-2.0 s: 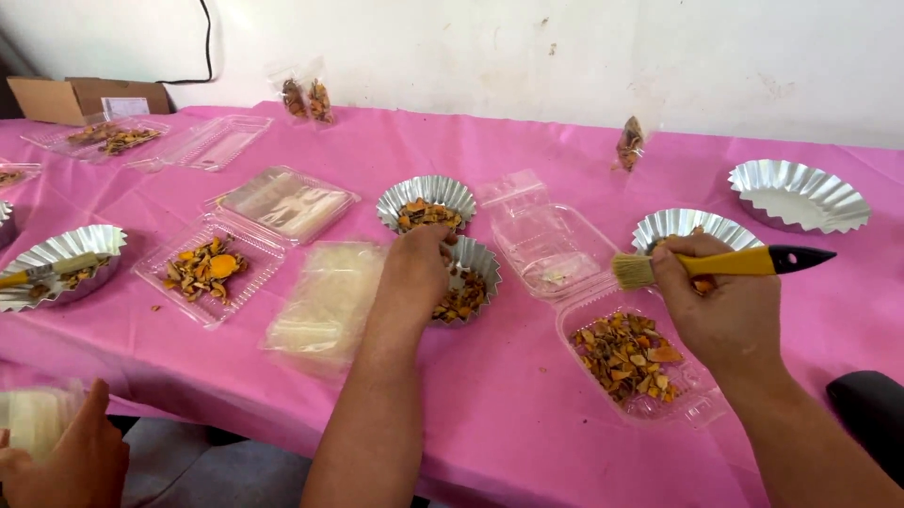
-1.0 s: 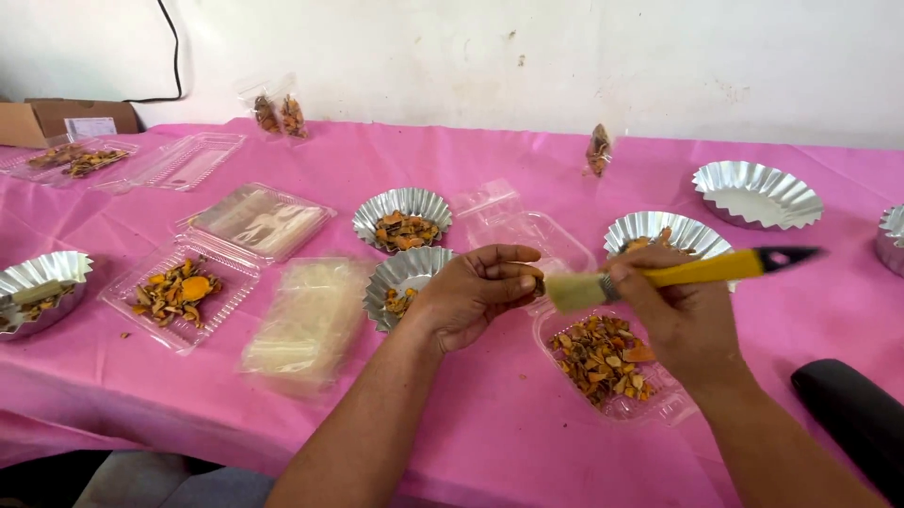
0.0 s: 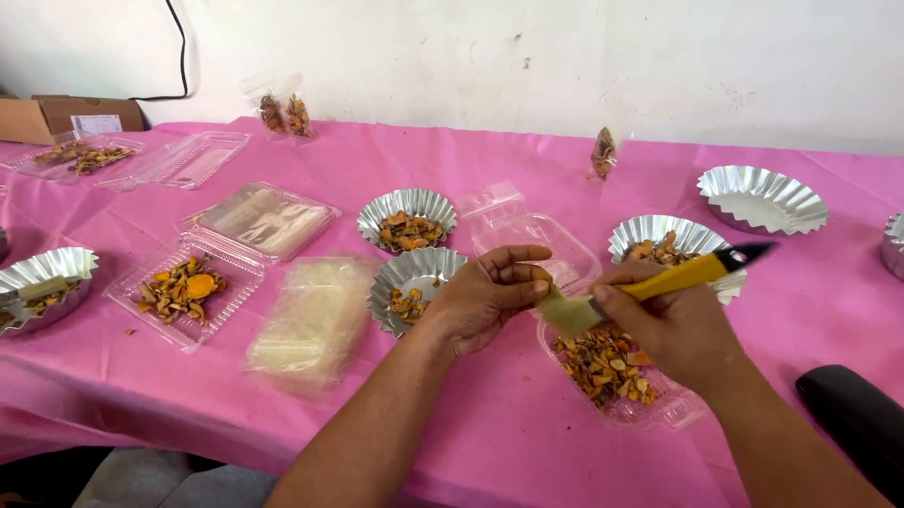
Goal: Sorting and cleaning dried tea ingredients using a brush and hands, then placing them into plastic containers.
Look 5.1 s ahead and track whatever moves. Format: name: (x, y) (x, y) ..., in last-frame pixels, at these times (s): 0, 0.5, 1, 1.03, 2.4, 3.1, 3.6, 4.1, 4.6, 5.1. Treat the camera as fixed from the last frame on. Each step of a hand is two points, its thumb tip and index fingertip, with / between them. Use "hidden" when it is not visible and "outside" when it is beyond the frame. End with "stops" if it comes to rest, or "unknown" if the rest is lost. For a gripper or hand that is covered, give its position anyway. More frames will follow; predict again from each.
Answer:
yellow-handled brush: (657, 285) (709, 263) (714, 256) (708, 259) (704, 260) (642, 296) (689, 272) (703, 269) (692, 268) (685, 269)
left hand: (540, 287)/(548, 253) (551, 293)/(556, 254) (584, 343)/(612, 317) (588, 351)/(623, 330) (417, 301)/(427, 288) (519, 281)/(521, 256) (540, 283)/(543, 263) (514, 305)/(559, 288) (410, 315)/(426, 320) (460, 279)/(472, 263)
right hand: (604, 289)/(595, 287) (639, 264)/(629, 260) (654, 256)/(646, 265) (652, 258)/(644, 267) (644, 255)/(641, 258) (592, 290)/(581, 276) (623, 262)/(621, 256) (636, 257)/(636, 251) (634, 258)/(633, 256) (624, 264)/(623, 260)

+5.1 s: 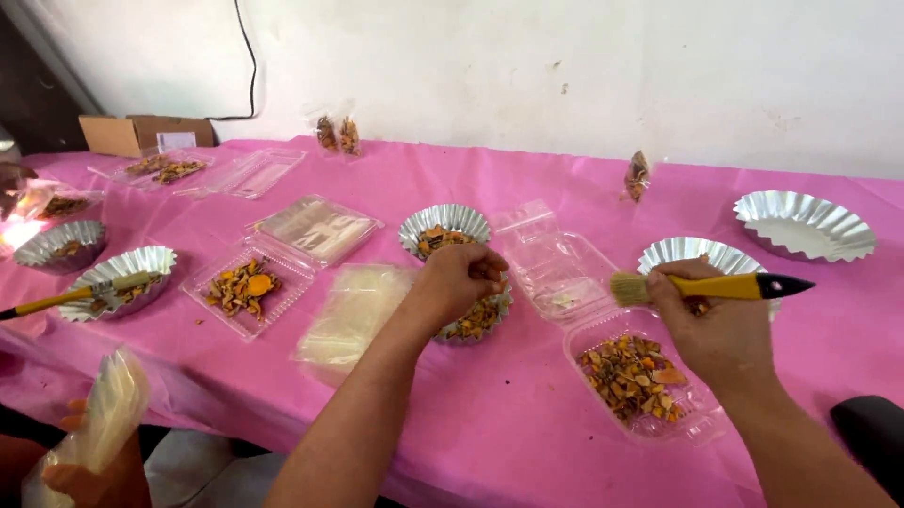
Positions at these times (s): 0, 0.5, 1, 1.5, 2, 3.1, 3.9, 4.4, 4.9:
yellow-handled brush: (712, 286) (700, 295) (716, 289) (662, 326) (734, 269) (773, 264) stops
round fluted metal tin: (466, 306) (466, 306) (466, 306) (466, 306) (466, 306) (466, 306) (448, 292) (445, 295) (442, 296)
left hand: (493, 288)/(505, 273) (485, 290)/(496, 273) (568, 290)/(571, 248) (563, 290)/(576, 246) (579, 294)/(577, 243) (515, 322)/(521, 326) (483, 313)/(483, 320) (496, 314)/(494, 318) (547, 330)/(539, 338)
right hand: (651, 280)/(651, 277) (638, 287)/(632, 282) (641, 280)/(632, 262) (615, 310)/(603, 287) (697, 255)/(689, 259) (715, 245)/(716, 252) (710, 246)/(705, 251) stops

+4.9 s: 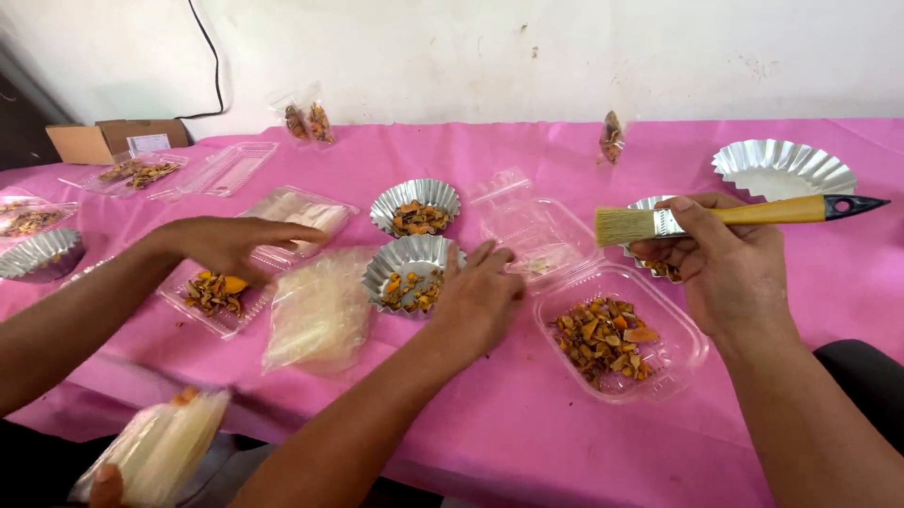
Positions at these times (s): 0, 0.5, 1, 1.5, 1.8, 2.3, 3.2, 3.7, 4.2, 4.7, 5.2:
yellow-handled brush: (740, 216) (744, 216) (732, 218) (723, 219) (722, 219) (731, 218) (729, 218) (728, 219) (722, 221) (664, 250) (632, 279)
round fluted metal tin: (414, 275) (417, 272) (469, 306) (467, 317) stops
curled dried root piece: hidden hidden hidden hidden hidden hidden hidden hidden hidden (534, 273) (524, 232)
left hand: (523, 301)/(516, 309) (447, 320)/(447, 308) (466, 351)/(484, 349) (450, 335)/(453, 332) (441, 327)/(451, 321) (456, 340)/(458, 330) (418, 315)/(439, 309) (427, 301)/(454, 285) (422, 305)/(463, 282) (525, 266)/(538, 229) (519, 240)/(511, 192)
right hand: (673, 201)/(671, 208) (676, 201)/(677, 209) (669, 206)/(671, 213) (667, 208)/(667, 215) (667, 206)/(668, 213) (664, 205)/(666, 211) (662, 204)/(666, 214) (659, 208)/(661, 214) (656, 212)/(656, 219) (615, 246)/(609, 233) (577, 267)/(574, 248)

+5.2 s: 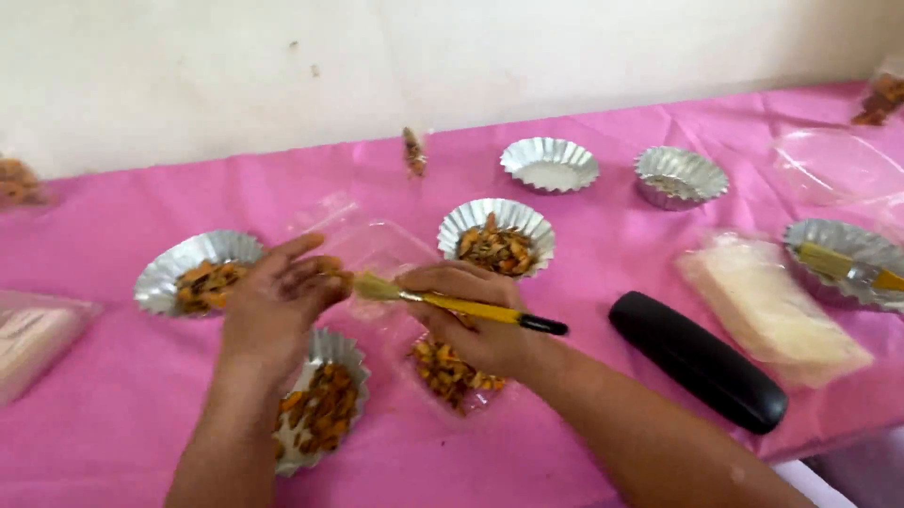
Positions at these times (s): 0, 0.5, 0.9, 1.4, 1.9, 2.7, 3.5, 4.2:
yellow-handled brush: (460, 306) (467, 310) (472, 301) (422, 307) (392, 327) (445, 339) (470, 303) outside
curled dried root piece: (343, 279) (345, 279) (363, 284) (380, 289) hidden hidden (361, 287) (356, 292)
left hand: (340, 290)/(317, 238) (353, 293)/(332, 243) (364, 296)/(351, 246) (395, 309)/(384, 263) (386, 309)/(388, 286) (360, 301)/(372, 291) (348, 289)/(355, 280) (351, 285)/(356, 278)
right hand: (406, 309)/(397, 291) (410, 308)/(400, 291) (427, 282)/(403, 278) (407, 312)/(389, 303) (414, 323)/(380, 290) (400, 357)/(397, 307) (420, 288)/(428, 269) outside

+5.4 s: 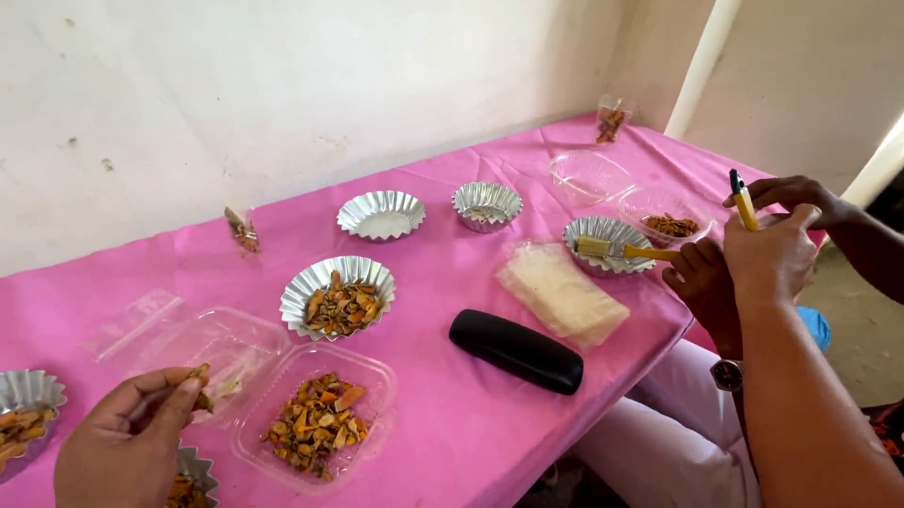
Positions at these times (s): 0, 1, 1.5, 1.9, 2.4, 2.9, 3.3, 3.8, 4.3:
yellow-handled brush: (744, 206) (335, 302) (336, 333) (335, 338) (314, 329) (314, 326) (309, 335) (308, 339) (323, 328)
curled dried root piece: (201, 384) (179, 378) (198, 382) (205, 384) (211, 383) (221, 385) (229, 390) stops
left hand: (197, 380)/(194, 369) (175, 375)/(178, 369) (192, 379)/(197, 372) (202, 380)/(209, 374) (207, 382)/(216, 376) (216, 384)/(225, 379) (223, 385)/(233, 383) stops
right hand: (700, 238)/(719, 251) (306, 292)/(309, 287) (290, 329)/(297, 339) (278, 337)/(276, 331) (277, 338)/(274, 303) (277, 340)/(283, 309) (271, 345)/(276, 313) (270, 346)/(268, 322) (279, 335)/(282, 304)

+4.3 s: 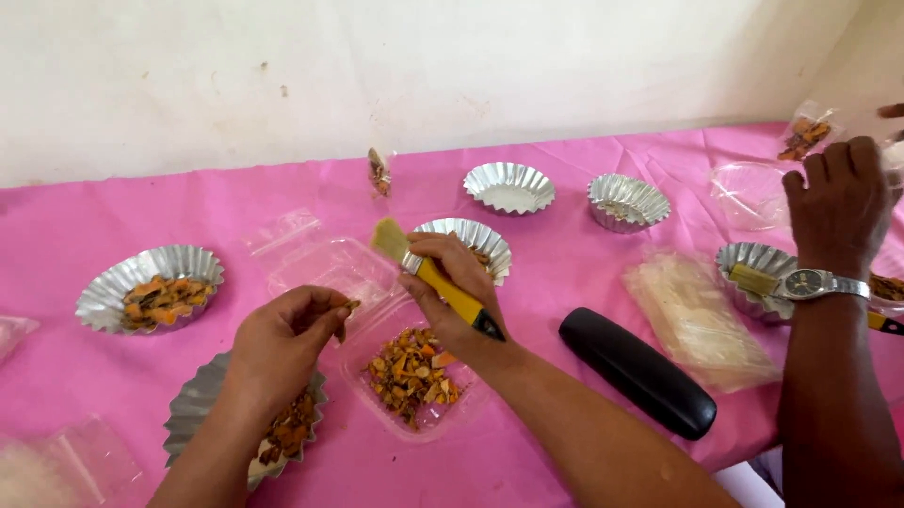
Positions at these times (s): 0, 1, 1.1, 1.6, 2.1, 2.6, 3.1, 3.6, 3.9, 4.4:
yellow-handled brush: (441, 284) (446, 274) (440, 283) (434, 287) (436, 280) (442, 295) (499, 249) (486, 251) (476, 260) (470, 266)
curled dried root piece: (346, 315) (350, 311) (350, 307) (329, 292) (331, 296) (351, 309) hidden hidden hidden hidden
left hand: (341, 311)/(348, 305) (350, 310)/(354, 281) (345, 308)/(346, 276) (318, 293)/(315, 265) (324, 293)/(316, 266) (343, 306)/(340, 273) (366, 328)/(376, 296) (291, 350)/(335, 297) (256, 426)/(261, 412) (249, 433)/(266, 429)
right hand: (400, 279)/(409, 250) (398, 282)/(400, 265) (391, 290)/(393, 272) (396, 294)/(395, 279) (396, 297)/(392, 272) (395, 319)/(384, 298) (447, 257)/(440, 246) (444, 251)/(438, 244) (432, 267)/(424, 258) (424, 269)/(416, 260)

